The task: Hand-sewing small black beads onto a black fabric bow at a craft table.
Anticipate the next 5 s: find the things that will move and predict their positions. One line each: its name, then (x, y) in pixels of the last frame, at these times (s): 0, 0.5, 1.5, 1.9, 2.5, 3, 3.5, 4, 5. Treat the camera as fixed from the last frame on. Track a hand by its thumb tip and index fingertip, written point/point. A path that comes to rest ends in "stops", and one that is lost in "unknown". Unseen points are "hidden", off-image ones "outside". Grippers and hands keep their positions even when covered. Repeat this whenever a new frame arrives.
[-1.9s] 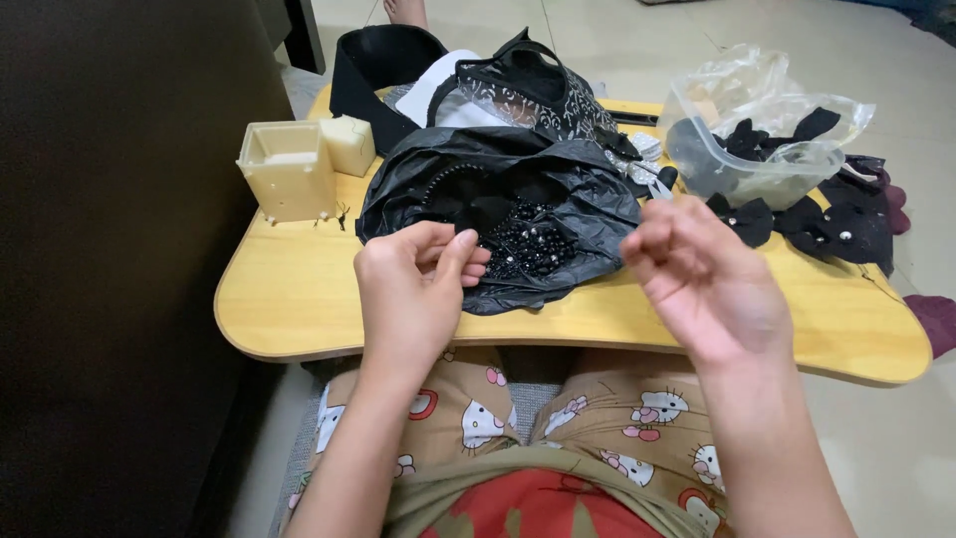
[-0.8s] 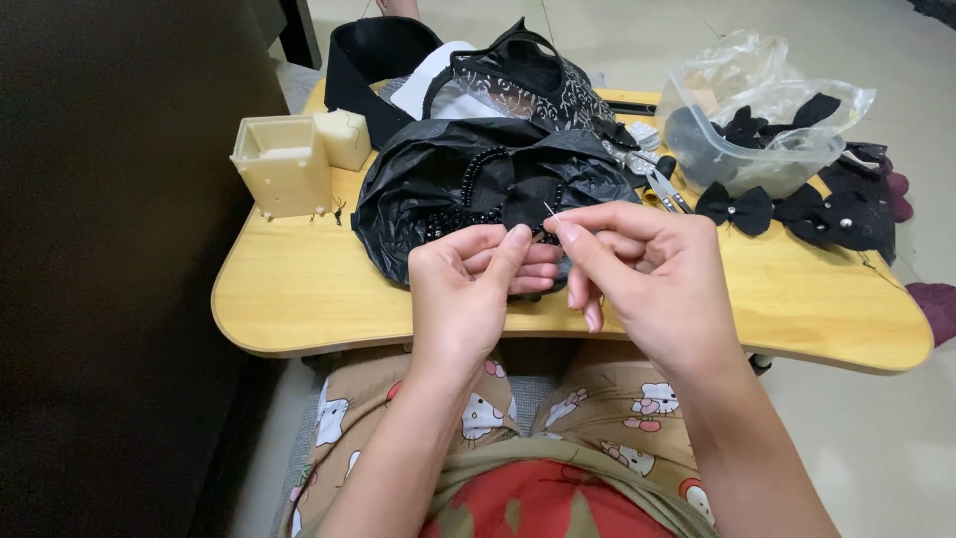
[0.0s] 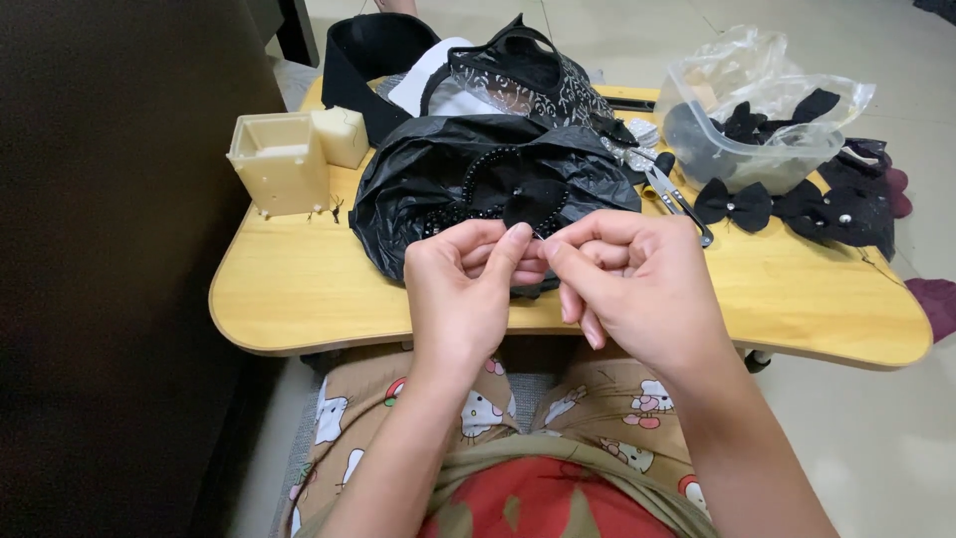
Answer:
black fabric bow with beaded edge: (520, 196) (525, 190) (516, 192) (524, 192) (548, 207) (529, 207) (545, 232) (581, 235) (544, 269)
left hand: (523, 234)/(526, 246) (530, 235)/(529, 242) (517, 234)/(515, 241) (527, 238)/(527, 246) (547, 247)/(575, 252) (512, 239)/(540, 249) (550, 265)/(554, 278) (579, 276)/(559, 272) (580, 288)/(576, 301)
right hand: (557, 255)/(546, 268) (560, 256)/(549, 267) (532, 254)/(522, 260) (540, 256)/(543, 249) (593, 226)/(583, 228) (752, 190)/(733, 208) (611, 205)/(598, 216) (615, 222)/(605, 224) (561, 230)/(555, 243)

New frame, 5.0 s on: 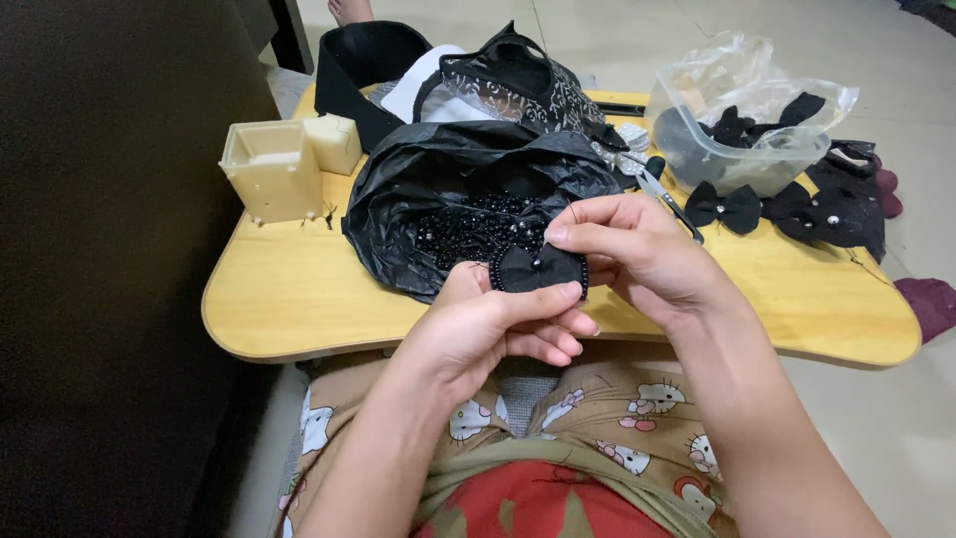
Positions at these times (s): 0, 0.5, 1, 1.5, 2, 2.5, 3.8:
black fabric bow with beaded edge: (538, 271) (532, 270) (509, 250) (513, 249) (513, 251) (521, 255) (511, 245)
sewing needle with black thread: (542, 248) (557, 251) (574, 253) (570, 256) (568, 259) hidden hidden
left hand: (574, 288)/(570, 301) (575, 286)/(571, 299) (543, 257)/(551, 270) (548, 257)/(554, 273) (550, 258)/(556, 274) (553, 258)/(562, 277) (548, 246)/(557, 266)
right hand: (554, 231)/(549, 244) (555, 216)/(544, 235) (587, 240)/(580, 241) (581, 240)/(572, 246) (576, 244)/(573, 249) (577, 247)/(573, 259) (564, 255)/(568, 229)

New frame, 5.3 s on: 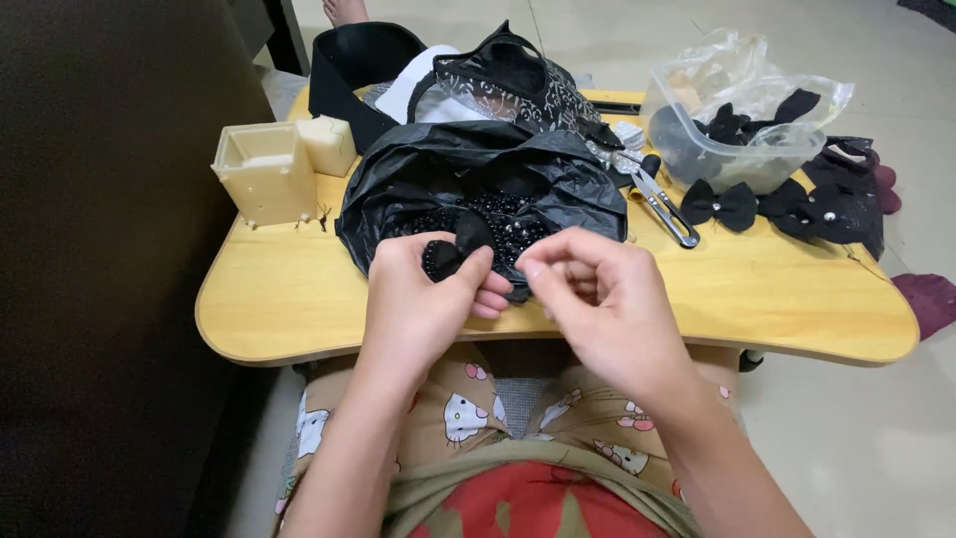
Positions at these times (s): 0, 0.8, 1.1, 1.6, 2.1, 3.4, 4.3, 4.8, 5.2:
black fabric bow with beaded edge: (457, 250) (466, 250) (468, 250) (467, 243) (492, 249) (496, 294) (532, 237) stops
sewing needle with black thread: (515, 269) (510, 262) (511, 260) (512, 256) (515, 237) (583, 181) hidden hidden hidden
left hand: (484, 257)/(493, 278) (490, 256)/(499, 273) (491, 255)/(500, 274) (492, 232)/(502, 269) (510, 255)/(521, 284) (500, 310)/(478, 341) (515, 265)/(534, 270) (546, 283)/(540, 271) (544, 275)/(538, 268)
right hand: (529, 276)/(518, 277) (529, 283)/(518, 288) (530, 279)/(519, 286) (529, 273)/(522, 275) (529, 267)/(549, 248) (596, 166)/(583, 185) (565, 222)/(558, 233) (567, 226)/(560, 237) (573, 227)/(560, 234)

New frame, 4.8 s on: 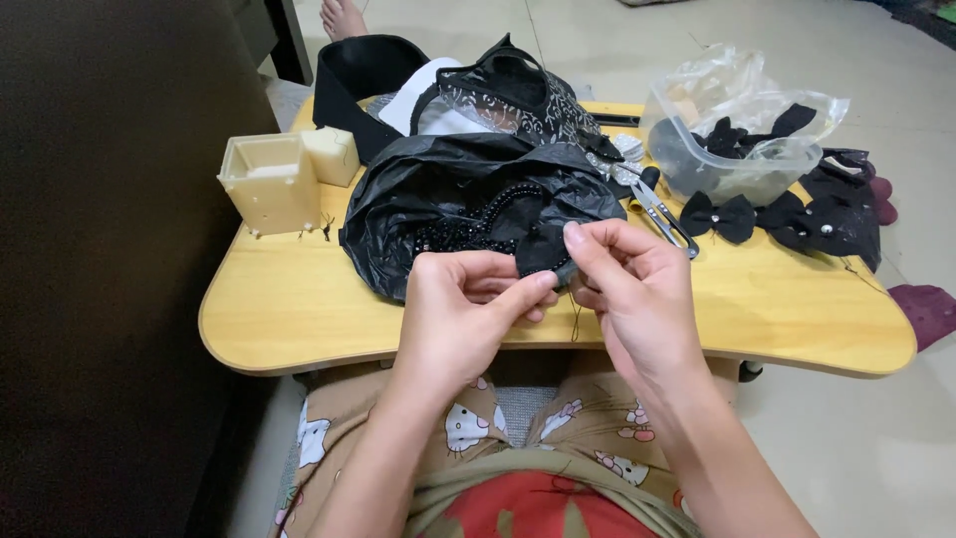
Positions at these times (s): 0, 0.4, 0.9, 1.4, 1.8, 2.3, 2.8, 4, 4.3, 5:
black fabric bow with beaded edge: (538, 242) (537, 242) (508, 267) (494, 261) (508, 261) (648, 264) (662, 260) stops
sewing needle with black thread: hidden hidden hidden hidden hidden hidden (526, 225) (488, 261) (488, 255) (487, 243)
left hand: (546, 287)/(540, 276) (544, 280)/(538, 272) (507, 286)/(503, 276) (492, 286)/(479, 280) (509, 291)/(493, 285) (645, 270)/(618, 278) (452, 231)/(451, 230) (439, 264)/(443, 260) (438, 262)/(442, 260) (453, 255)/(455, 252)
right hand: (567, 232)/(560, 242) (573, 232)/(560, 240) (681, 192)/(660, 192) (663, 193)/(639, 193) (694, 192)/(670, 188) (696, 181)/(678, 191) (543, 229)/(535, 225) (508, 269)/(502, 268) (507, 268)/(501, 266) (507, 254)/(500, 250)

